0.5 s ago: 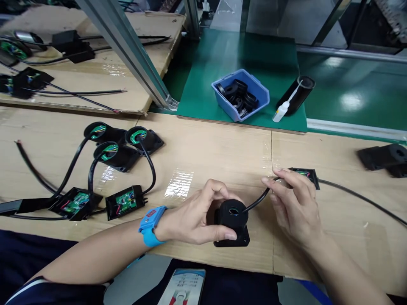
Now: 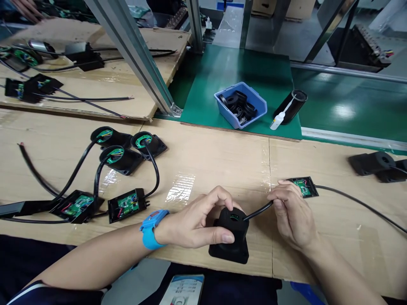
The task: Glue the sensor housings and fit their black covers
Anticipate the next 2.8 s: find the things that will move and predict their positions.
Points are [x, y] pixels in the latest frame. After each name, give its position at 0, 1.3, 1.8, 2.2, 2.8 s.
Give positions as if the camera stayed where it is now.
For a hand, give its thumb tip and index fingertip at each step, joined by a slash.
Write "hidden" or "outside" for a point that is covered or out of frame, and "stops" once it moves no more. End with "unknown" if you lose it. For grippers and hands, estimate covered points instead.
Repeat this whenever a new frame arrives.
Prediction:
black sensor housing with cover and cabled circuit box: [230, 234] [241, 234] [239, 244] [255, 206] [370, 170]
left hand: [234, 242]/[230, 214] [247, 240]/[243, 199] [234, 245]/[249, 230] [236, 219]/[254, 214] [239, 236]/[249, 225]
right hand: [275, 200]/[267, 202] [232, 262]/[239, 213] [246, 253]/[254, 215] [275, 208]/[272, 203] [345, 173]/[353, 158]

